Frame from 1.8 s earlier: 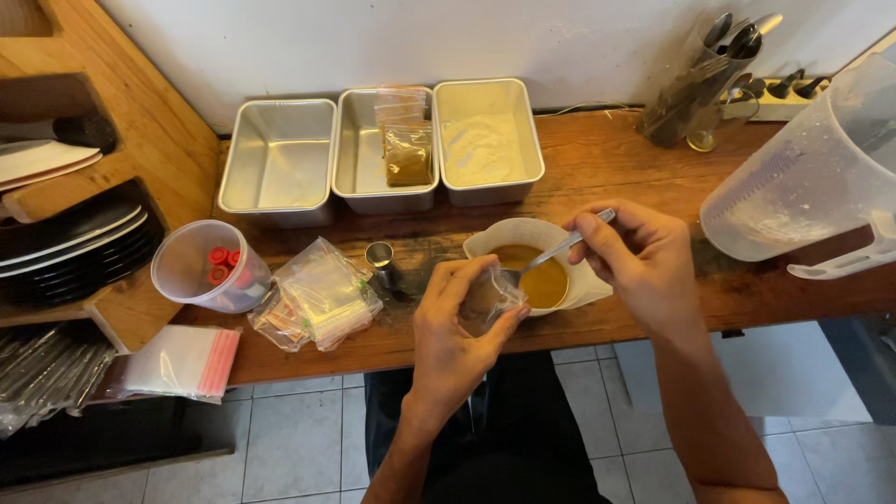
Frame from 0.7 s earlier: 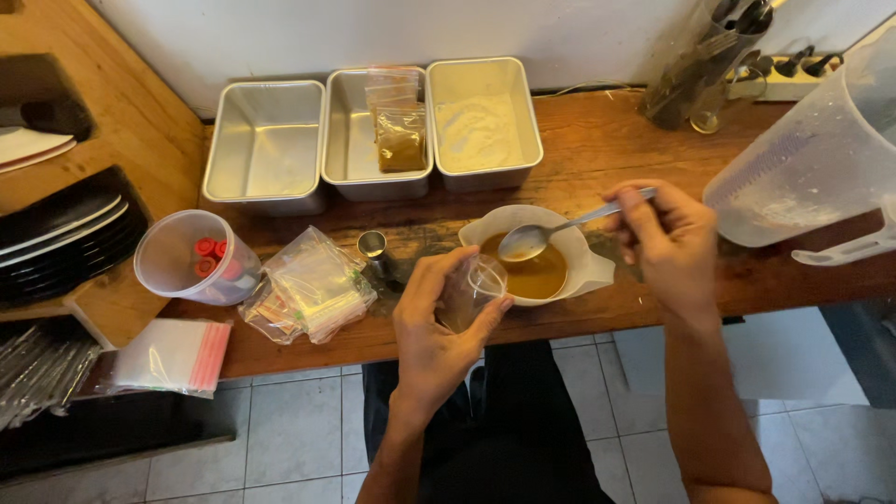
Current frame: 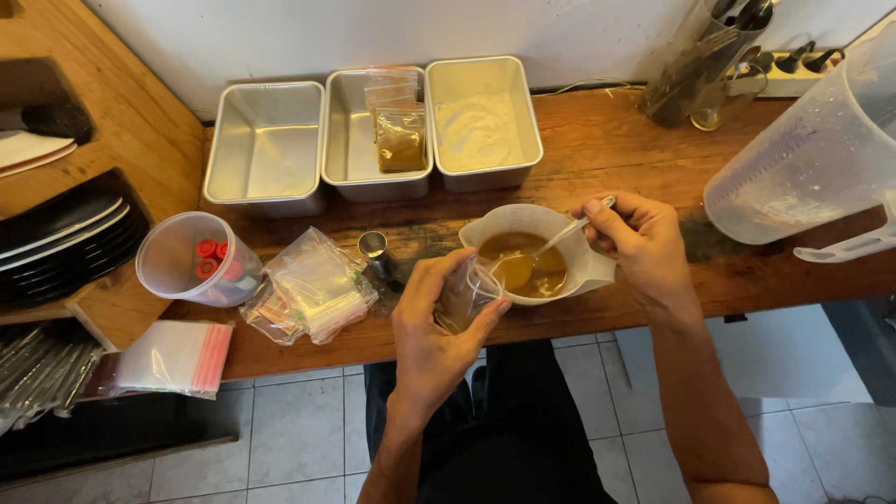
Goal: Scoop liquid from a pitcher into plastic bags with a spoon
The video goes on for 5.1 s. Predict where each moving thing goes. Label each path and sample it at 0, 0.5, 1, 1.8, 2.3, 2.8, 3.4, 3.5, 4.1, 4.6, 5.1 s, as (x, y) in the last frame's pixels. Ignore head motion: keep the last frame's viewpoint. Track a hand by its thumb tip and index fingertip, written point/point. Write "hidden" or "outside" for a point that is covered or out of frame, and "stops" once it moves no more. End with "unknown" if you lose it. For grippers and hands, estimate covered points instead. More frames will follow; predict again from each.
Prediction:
metal spoon: (560, 237) (574, 232) (580, 227) (585, 220) (557, 232) (556, 250) (557, 228) (557, 232) (566, 233) (588, 218) (598, 209)
small clear zip bag: (466, 294) (469, 291) (471, 290) (492, 286) (491, 283) (485, 283) (478, 283) (477, 284) (477, 284) (484, 285) (491, 281)
left hand: (507, 299)/(471, 248) (510, 297)/(473, 246) (512, 298)/(476, 243) (531, 293)/(497, 241) (530, 292)/(496, 237) (522, 290)/(488, 236) (515, 290)/(481, 234) (513, 290)/(480, 235) (516, 292)/(480, 237) (522, 292)/(489, 242) (530, 290)/(496, 237)
right hand: (587, 200)/(575, 206) (622, 186)/(606, 193) (631, 180)/(617, 190) (638, 168)/(624, 183) (594, 196)/(577, 198) (619, 218)/(597, 230) (586, 195)/(574, 197) (583, 195)/(572, 200) (606, 194)/(591, 199) (642, 174)/(628, 185) (654, 159)/(640, 174)

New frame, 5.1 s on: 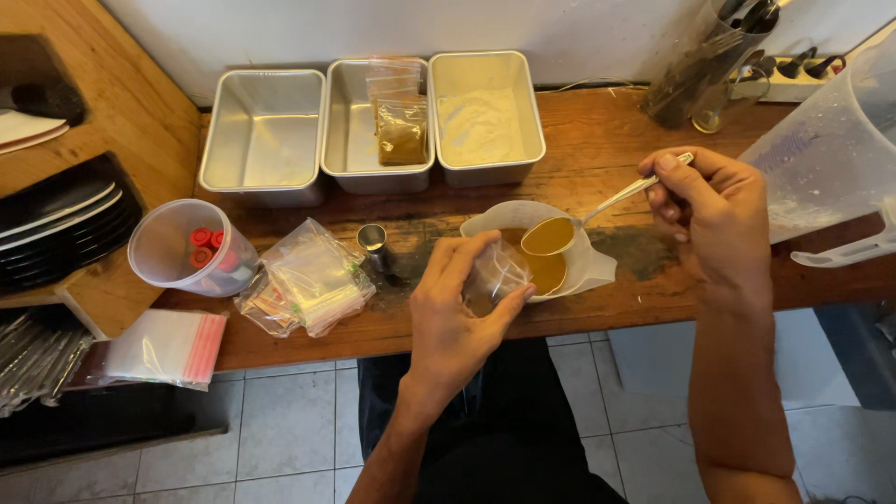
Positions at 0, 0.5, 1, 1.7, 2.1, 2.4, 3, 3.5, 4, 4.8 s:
metal spoon: (602, 207) (574, 214) (560, 230) (611, 230) (567, 240) (568, 238) stops
small clear zip bag: (493, 277) (492, 278) (489, 279) (478, 280) (467, 288) (467, 291) (473, 302) (489, 319) (484, 331) (490, 357)
left hand: (532, 287)/(499, 233) (531, 286)/(500, 233) (526, 284)/(494, 231) (513, 280)/(470, 230) (506, 300)/(455, 241) (507, 303)/(453, 240) (508, 307)/(453, 259) (472, 317)/(471, 306) (480, 325)/(480, 325) (488, 348)/(481, 355)
right hand: (660, 158)/(645, 173) (616, 163)/(603, 176) (593, 207)/(576, 208) (686, 203)/(665, 208) (587, 212)/(580, 209) (569, 221)/(567, 211) (499, 312)/(502, 308) (506, 314)/(509, 314) (490, 337)/(492, 320) (492, 351)/(494, 352)

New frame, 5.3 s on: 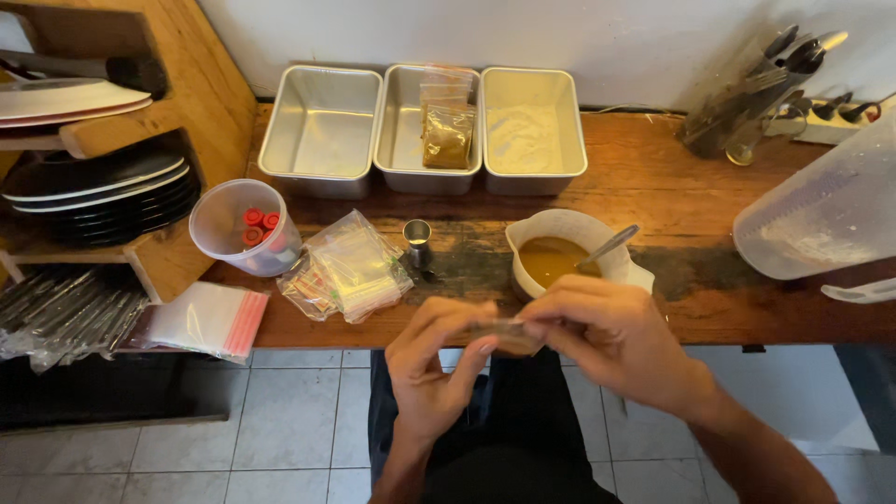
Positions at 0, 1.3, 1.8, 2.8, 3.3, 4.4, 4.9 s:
small clear zip bag: (510, 336) (444, 127) stops
left hand: (495, 339)/(491, 317) (479, 282)/(465, 269) (479, 283)/(466, 268) (473, 289)/(464, 274) (381, 306)/(377, 305) (379, 313)/(371, 306) (383, 316)/(377, 313)
right hand: (528, 330)/(520, 325) (457, 138)/(465, 115) (463, 123)/(453, 110) (508, 104)/(508, 61) (620, 270)/(623, 277) (388, 301)/(386, 301) (387, 317)/(393, 317)

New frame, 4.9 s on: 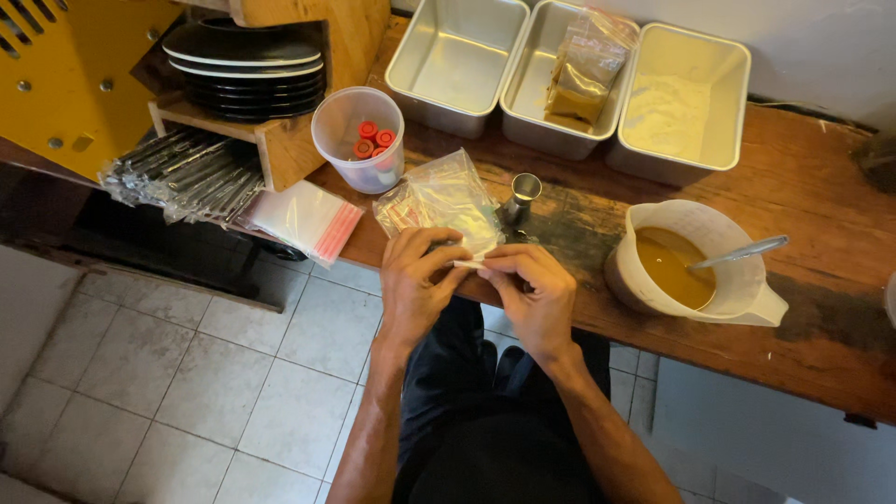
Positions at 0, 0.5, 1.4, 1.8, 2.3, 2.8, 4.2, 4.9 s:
small clear zip bag: (468, 259) (531, 283) (634, 352) (625, 356) (622, 364) (618, 383) (600, 386) (611, 412)
left hand: (471, 264)/(467, 259) (460, 249)/(461, 232) (641, 321)/(651, 328) (621, 316)/(634, 323) (624, 324)/(630, 333) (622, 332)/(627, 327) (622, 341)/(618, 344) (638, 371)/(642, 353)
right hand: (478, 265)/(484, 267) (571, 301)/(564, 275) (655, 342)/(652, 345) (625, 369)/(644, 333) (658, 346)/(645, 329) (648, 336)/(650, 340) (635, 372)/(640, 370) (641, 375)/(637, 370)

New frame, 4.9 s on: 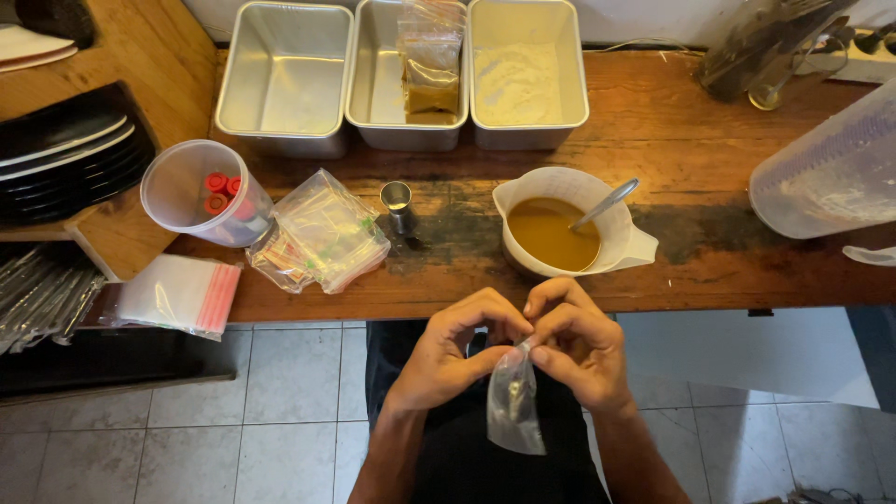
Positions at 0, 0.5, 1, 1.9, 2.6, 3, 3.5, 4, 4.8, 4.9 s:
small clear zip bag: (514, 400) (507, 402) (493, 395) (502, 356) (504, 348) (509, 335) (505, 304) (509, 305) (504, 348) (504, 347)
left hand: (524, 354)/(528, 333) (509, 352)/(516, 348) (519, 380)/(541, 307) (527, 408)/(542, 327) (546, 385)/(549, 331) (550, 365)/(543, 310) (544, 328)/(518, 262) (546, 335)/(521, 260) (509, 303)/(498, 282) (513, 305)/(506, 284)
right hand: (533, 354)/(532, 348) (568, 382)/(544, 356) (511, 371)/(516, 372) (538, 369)/(528, 374) (546, 368)/(526, 357) (552, 360)/(543, 338) (630, 194)/(634, 175) (550, 343)/(541, 310) (521, 374)/(520, 312) (523, 372)/(520, 320)

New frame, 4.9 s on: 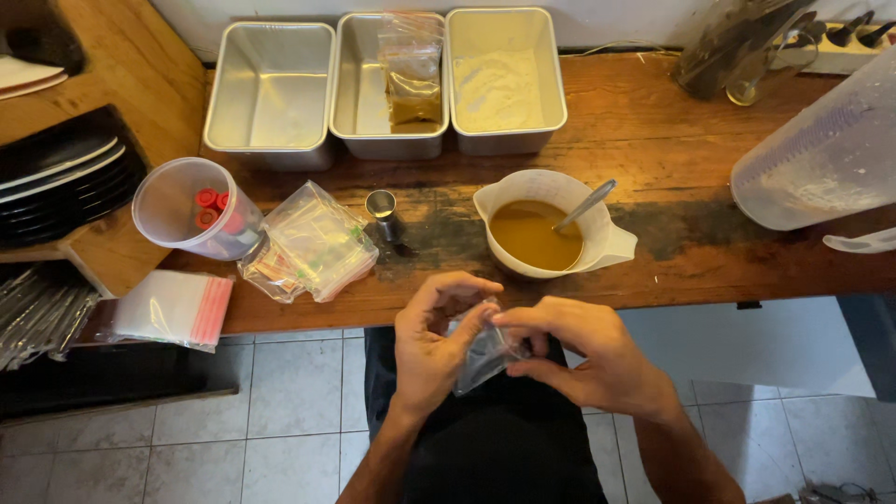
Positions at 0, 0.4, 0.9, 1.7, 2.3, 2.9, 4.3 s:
metal spoon: (585, 204) (585, 204) (585, 204) (590, 221) (600, 213) (595, 212) (607, 214)
small clear zip bag: (486, 350) (484, 318) (485, 308) (482, 302) (476, 287) (489, 278) (523, 263)
left hand: (494, 309)/(486, 288) (517, 354)/(503, 273) (517, 315)/(506, 271) (515, 339)/(501, 258) (516, 303)/(493, 252) (533, 291)/(502, 237) (566, 277)/(535, 225)
right hand: (506, 375)/(499, 323) (512, 334)/(507, 299) (607, 225)/(628, 182) (595, 208)/(591, 208) (617, 196)/(613, 221) (649, 180)/(636, 181) (656, 171)/(638, 184)

